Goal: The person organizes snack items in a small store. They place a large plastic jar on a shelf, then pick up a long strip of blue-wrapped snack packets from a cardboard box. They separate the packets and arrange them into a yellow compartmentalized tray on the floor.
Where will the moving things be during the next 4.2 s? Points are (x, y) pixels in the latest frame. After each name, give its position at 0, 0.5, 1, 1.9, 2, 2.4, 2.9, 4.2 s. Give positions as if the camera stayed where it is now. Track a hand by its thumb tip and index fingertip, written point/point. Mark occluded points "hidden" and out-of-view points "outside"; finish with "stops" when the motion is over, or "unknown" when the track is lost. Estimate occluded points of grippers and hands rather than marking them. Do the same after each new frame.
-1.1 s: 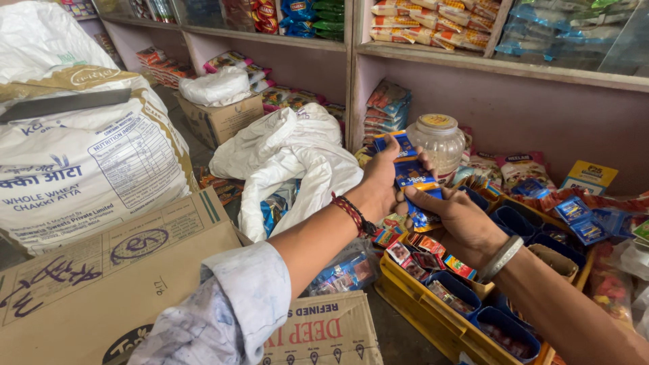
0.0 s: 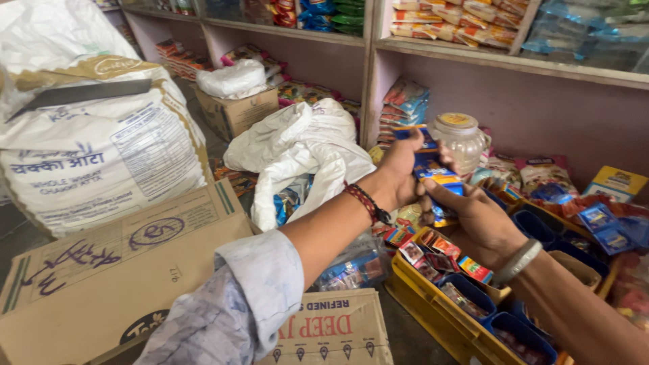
strip of blue snack packets: (428, 167) (366, 114) (328, 117) (332, 144) (340, 131) (339, 128) (340, 126) (303, 132)
small blue snack packet: hidden (438, 212) (369, 131) hidden hidden hidden hidden hidden
left hand: (421, 127)/(440, 148) (377, 92)/(385, 107) (349, 100)/(363, 103) (353, 140)/(362, 143) (358, 138)/(367, 139) (330, 108)/(348, 121) (319, 102)/(322, 127) (258, 106)/(279, 115)
right hand: (432, 185)/(422, 190) (428, 203)/(422, 214) (376, 128)/(369, 121) (311, 173)/(294, 106) (324, 173)/(304, 100) (340, 123)/(335, 126) (337, 126)/(337, 123) (305, 145)/(306, 122)

